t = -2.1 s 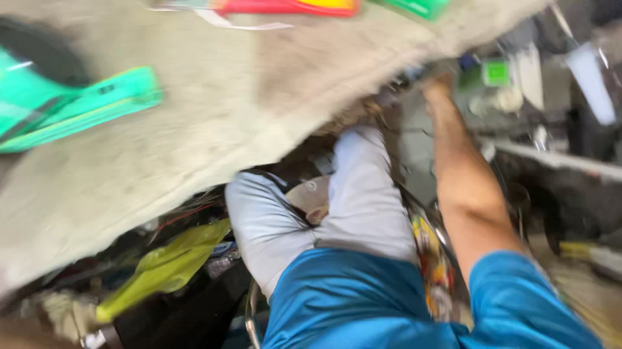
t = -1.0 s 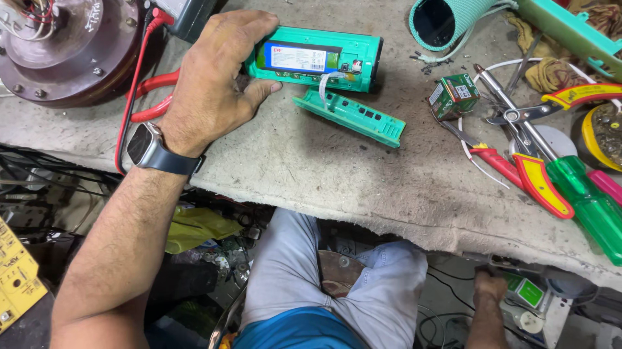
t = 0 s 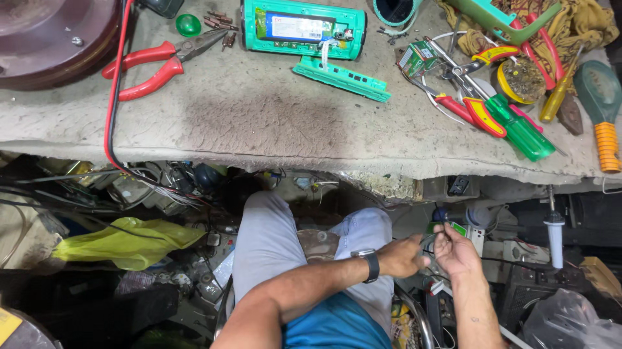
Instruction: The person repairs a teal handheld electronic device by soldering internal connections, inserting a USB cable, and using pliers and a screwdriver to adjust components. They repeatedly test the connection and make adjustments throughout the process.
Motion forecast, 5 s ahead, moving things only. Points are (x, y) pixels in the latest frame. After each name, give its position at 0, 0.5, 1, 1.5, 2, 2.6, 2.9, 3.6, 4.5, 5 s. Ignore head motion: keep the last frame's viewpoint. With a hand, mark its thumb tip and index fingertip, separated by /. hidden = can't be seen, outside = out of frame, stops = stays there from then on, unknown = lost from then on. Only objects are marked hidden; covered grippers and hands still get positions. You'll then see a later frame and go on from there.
teal cylindrical speaker body: (302, 29) (302, 29) (302, 29) (302, 29) (331, 35) (356, 41) (353, 39) (350, 35) (322, 36) (290, 19)
teal cover panel with buttons: (342, 79) (342, 79) (342, 79) (342, 79) (342, 79) (342, 79) (342, 79) (342, 79) (344, 84) (320, 86)
black USB cable: (431, 238) (435, 234) (449, 260) (539, 215) (413, 102) (398, 95) (389, 92) (365, 97) (355, 127) (355, 127)
left hand: (436, 257)/(427, 235) (441, 205)/(447, 210) (436, 209)/(436, 217) (405, 139)/(418, 118) (337, 36)/(349, 28) (339, 41)/(356, 37) (342, 41)/(355, 36) (337, 42)/(351, 39) (323, 7)/(317, 10) (268, 40)/(257, 4)
right hand: (447, 211)/(436, 211) (473, 305)/(476, 302) (608, 306)/(614, 302) (507, 172)/(524, 168) (382, 58)/(388, 48) (380, 54)/(374, 47) (381, 52)/(369, 43) (374, 58)/(354, 44) (386, 112)/(391, 92) (380, 103)/(372, 102)

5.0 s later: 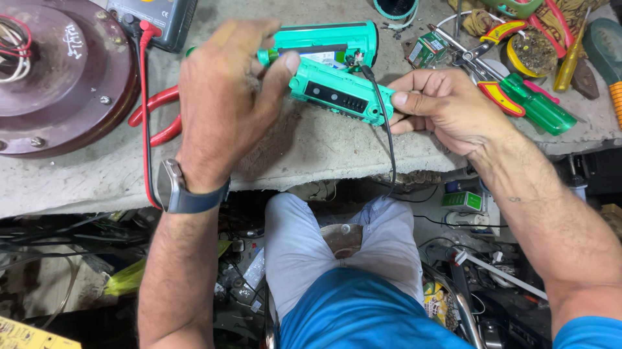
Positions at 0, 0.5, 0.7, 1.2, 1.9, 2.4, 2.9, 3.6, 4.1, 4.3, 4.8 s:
teal cylindrical speaker body: (316, 44) (316, 44) (316, 44) (316, 44) (344, 63) (325, 60) (333, 46) (331, 40) (313, 37) (317, 38) (331, 42)
teal cover panel with buttons: (340, 92) (327, 88) (309, 79) (320, 63) (328, 47) (319, 39) (316, 43) stops
red and yellow wire stripper: (481, 66) (481, 66) (481, 66) (481, 66) (481, 66) (481, 66) (481, 66) (481, 66) (481, 66) (489, 67) (501, 56)
left hand: (293, 62)/(277, 29) (290, 66)/(295, 71) (292, 31)/(293, 49) outside/(335, 9) (317, 109)/(291, 17) (291, 73)/(295, 3) (301, 81)/(307, 7) (298, 83)/(299, 9) (302, 80)/(291, 6) (302, 79)/(293, 7) (300, 82)/(297, 4)
right hand: (397, 97)/(388, 97) (388, 86)/(381, 87) (386, 65)/(389, 47) (343, 44)/outside (354, 40)/outside (356, 57)/(360, 8) (468, 26)/(486, 8) (576, 76)/(581, 65) (487, 111)/(494, 82) (491, 113)/(515, 102) (486, 111)/(493, 92)

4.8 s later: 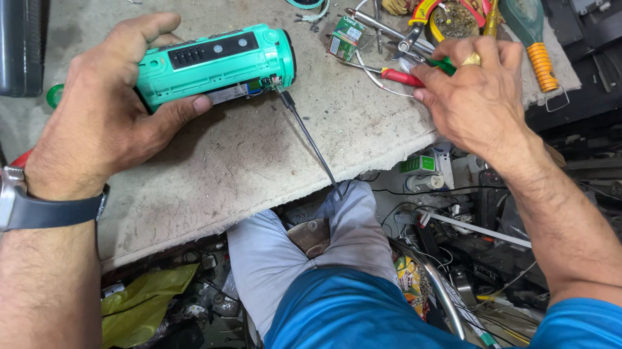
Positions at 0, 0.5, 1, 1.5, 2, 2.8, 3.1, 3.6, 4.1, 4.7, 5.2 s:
red-handled knife: (400, 77) (403, 68) (449, 65) (404, 76) (372, 74) (356, 80) (357, 79) (352, 58) (348, 55) stops
left hand: (206, 105)/(173, 15) (206, 104)/(171, 20) (207, 105)/(169, 21) (206, 103)/(167, 19) (203, 104)/(163, 12) (202, 100)/(170, 21) (197, 101)/(157, 12) (199, 98)/(160, 24) (202, 101)/outside (201, 102)/outside (201, 101)/outside
right hand: (416, 95)/(419, 76) (423, 82)/(428, 65) (454, 58)/(470, 41) (366, 85)/(380, 58) (334, 79)/(344, 72) (313, 89)/(328, 78) (309, 93)/(325, 77) (309, 88)/(320, 65) (305, 84)/(316, 64) (304, 84)/(312, 59) (303, 85)/(313, 58)

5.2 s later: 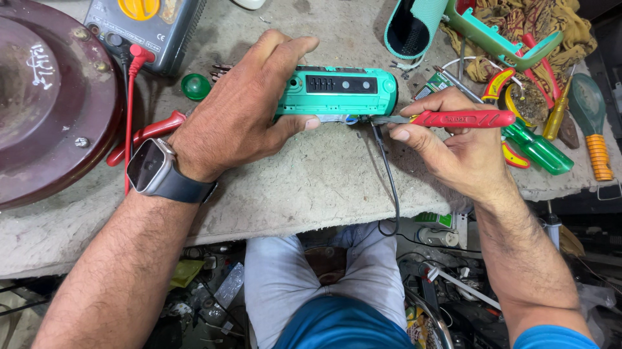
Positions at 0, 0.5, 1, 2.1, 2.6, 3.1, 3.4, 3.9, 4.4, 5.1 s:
teal cylindrical speaker body: (333, 99) (333, 99) (333, 100) (336, 101) (335, 103) (334, 105) (335, 105) (374, 95) stops
teal cover panel with buttons: (338, 89) (338, 90) (338, 90) (338, 89) (337, 90) (337, 92) (338, 92) (370, 86) (375, 86) hidden
black USB cable: (391, 177) (391, 177) (391, 177) (391, 177) (391, 177) (391, 177) (391, 177) (391, 177) (387, 179) (384, 195)
red-handled knife: (449, 118) (447, 120) (447, 119) (603, 160) (478, 100) (474, 104) stops
left hand: (310, 128)/(313, 38) (312, 128)/(313, 37) (312, 129)/(314, 35) (312, 126)/(304, 47) (313, 130)/(307, 62) (313, 126)/(304, 65) (310, 121)/(310, 50) (362, 104)/(368, 67) (360, 116)/(385, 55) (364, 121)/(384, 57)
right hand: (397, 134)/(410, 114) (396, 135)/(410, 115) (396, 135)/(408, 115) (580, 149)/(558, 173) (516, 108)/(525, 109) (389, 150)/(396, 137) (389, 123)/(389, 109) (385, 109)/(382, 111) (379, 134)/(377, 133) (371, 144)/(367, 131)

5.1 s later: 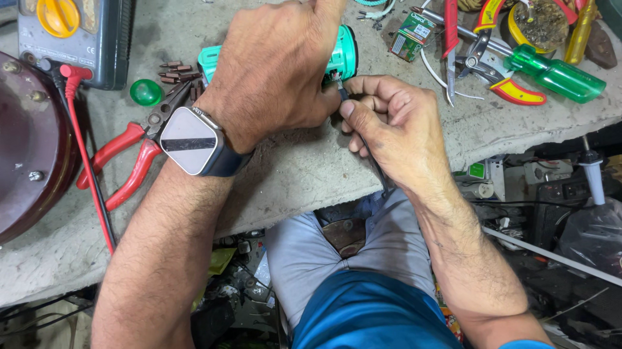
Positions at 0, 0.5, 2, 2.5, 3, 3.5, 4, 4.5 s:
teal cylindrical speaker body: (335, 52) (337, 51) (319, 52) (300, 61) (297, 62) (280, 60) (280, 64) (308, 48)
teal cover panel with buttons: hidden hidden (312, 37) (291, 42) (299, 61) (309, 122) (315, 136) (296, 141)
black USB cable: (371, 160) (347, 99) (360, 251) stops
left hand: (332, 82)/(330, 1) (335, 88)/(326, 16) (301, 87)/outside (276, 84)/outside (291, 98)/outside (298, 158)/(305, 74) (309, 169)/(305, 105) (313, 74)/(326, 31)
right hand: (344, 107)/(340, 93) (345, 106)/(338, 92) (451, 226)/(457, 198) (368, 102)/(373, 2) (349, 85)/(328, 14) (348, 84)/(329, 12) (345, 81)/(327, 17) (343, 79)/(324, 8)

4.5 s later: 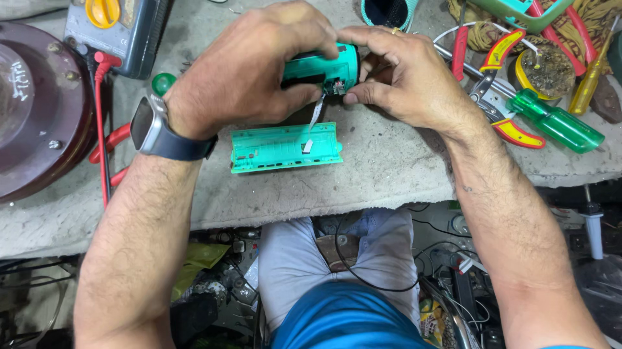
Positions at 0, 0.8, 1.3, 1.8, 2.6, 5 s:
teal cylindrical speaker body: (313, 68) (319, 66) (315, 69) (329, 72) stops
red-handled knife: (459, 56) (459, 56) (459, 56) (459, 56) (461, 66) (444, 102)
red and yellow wire stripper: (490, 95) (490, 95) (490, 95) (490, 95) (490, 95) (526, 119)
left hand: (312, 92)/(327, 56) (301, 88)/(316, 57) (307, 99)/(315, 47) (330, 101)/(318, 45) (341, 112)/(320, 48) (337, 112)/(325, 49)
right hand: (346, 100)/(335, 35) (347, 102)/(349, 91) (353, 101)/(352, 83) (564, 56)/(564, 55) (454, 83)/(484, 31) (508, 164)/(602, 119)

